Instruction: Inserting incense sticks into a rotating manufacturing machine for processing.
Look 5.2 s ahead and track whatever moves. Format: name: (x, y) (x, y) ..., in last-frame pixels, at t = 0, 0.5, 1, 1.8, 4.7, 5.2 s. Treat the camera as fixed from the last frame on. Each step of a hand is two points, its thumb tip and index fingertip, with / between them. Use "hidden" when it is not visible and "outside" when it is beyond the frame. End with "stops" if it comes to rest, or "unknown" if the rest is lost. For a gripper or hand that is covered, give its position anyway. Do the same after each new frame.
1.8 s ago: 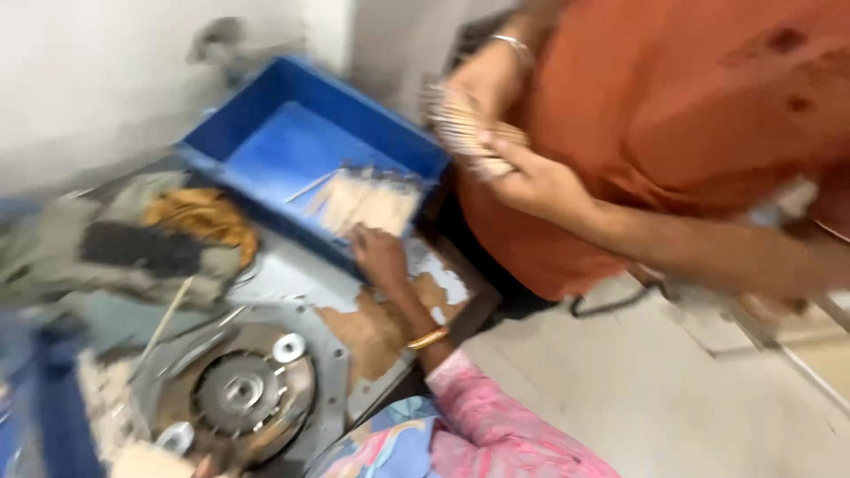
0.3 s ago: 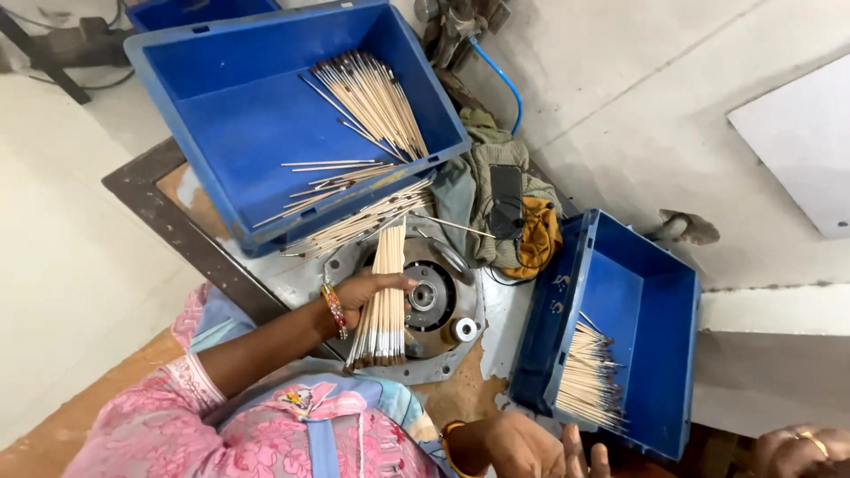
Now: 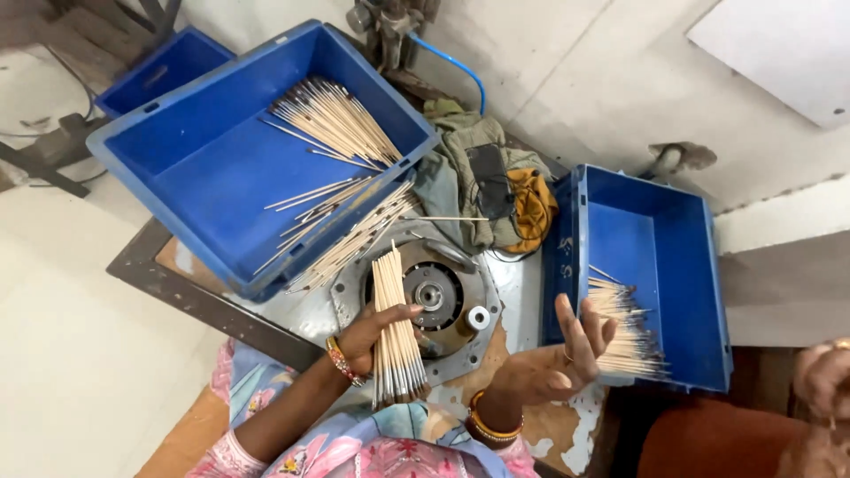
large bundle of wooden sticks: (394, 327) (333, 203) (320, 145) (294, 138) hidden hidden
left hand: (413, 312)/(410, 305) (351, 186)/(350, 184) (343, 141)/(357, 131) (327, 137)/(330, 133) unknown
right hand: (568, 390)/(560, 327) (555, 306)/(559, 302) (586, 327)/(592, 324) (584, 323)/(590, 318) (623, 350)/(633, 328) (802, 453)/(820, 428)

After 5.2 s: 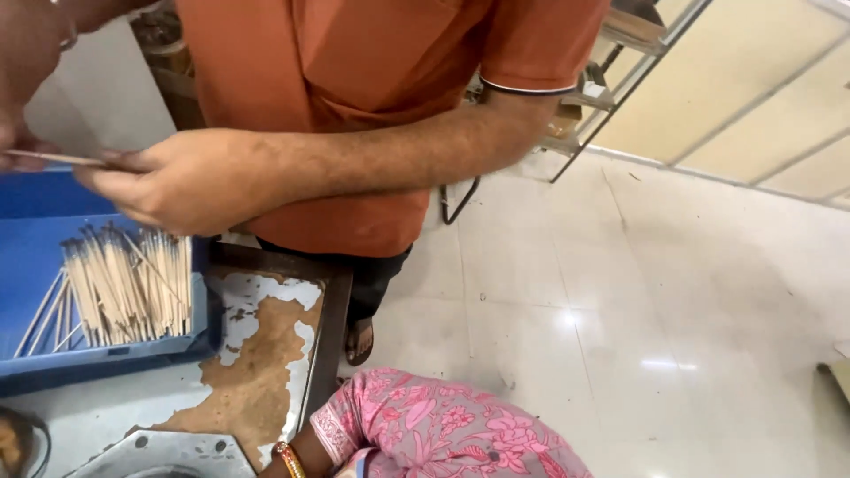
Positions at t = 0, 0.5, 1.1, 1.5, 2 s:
right hand: (161, 183)/(119, 166) outside outside outside outside

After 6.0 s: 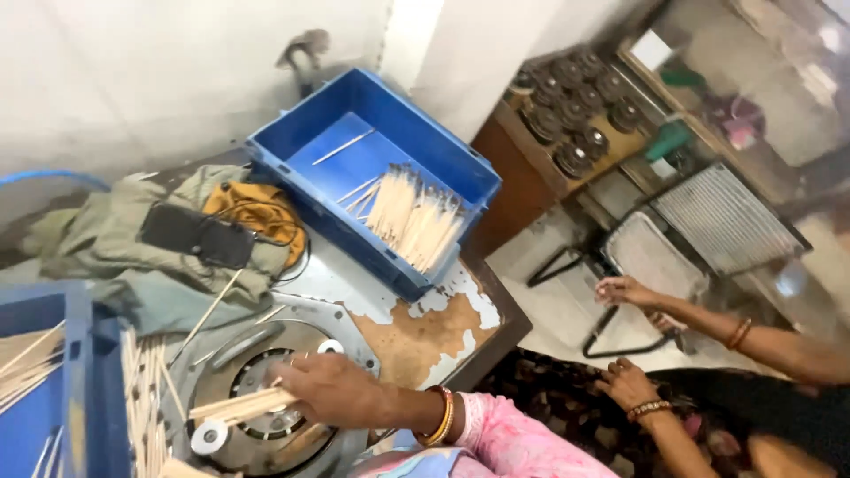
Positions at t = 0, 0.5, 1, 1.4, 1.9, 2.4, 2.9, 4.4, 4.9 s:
small bunch of wooden sticks: (250, 405) (267, 390) (250, 398) (228, 477) (245, 394) (240, 471) (253, 398) hidden hidden
right hand: (283, 411)/(267, 395) (276, 418)/(264, 410) (284, 381)/(263, 372) (257, 462)/(247, 451) (282, 388)/(264, 380) (266, 473)/(263, 460) (283, 383)/(263, 374) (286, 396)/(266, 377) (274, 436)/(270, 431)

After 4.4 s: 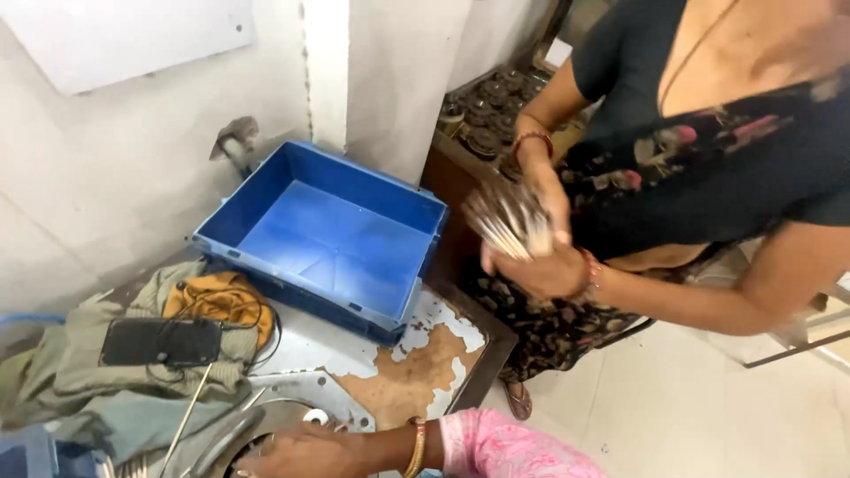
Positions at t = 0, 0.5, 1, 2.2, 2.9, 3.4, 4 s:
right hand: (277, 476)/(254, 462) outside (283, 472)/(264, 476) outside outside (278, 466)/(250, 459) (290, 454)/(264, 449)

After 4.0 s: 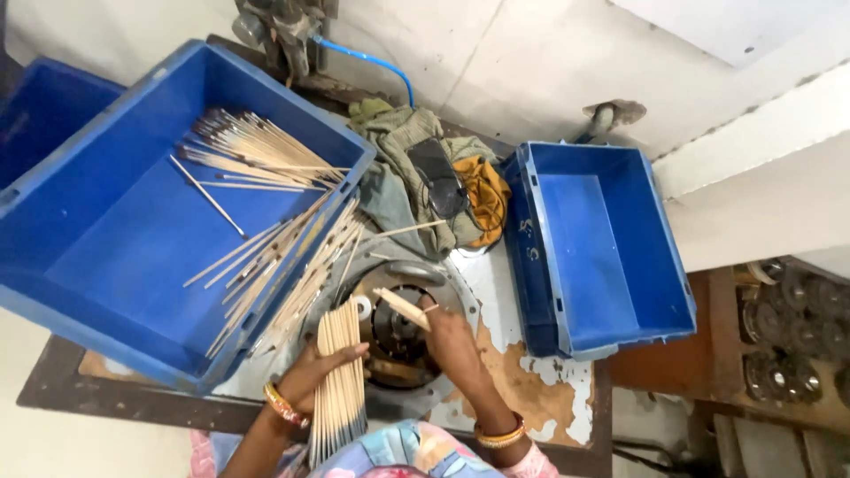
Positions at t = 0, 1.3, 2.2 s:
small bunch of wooden sticks: (405, 309) (344, 354) (373, 325)
left hand: (358, 351)/(357, 340) (346, 367)/(345, 349) (345, 367)/(347, 355)
right hand: (434, 328)/(428, 307) (361, 369)/(365, 358) (374, 348)/(371, 338)

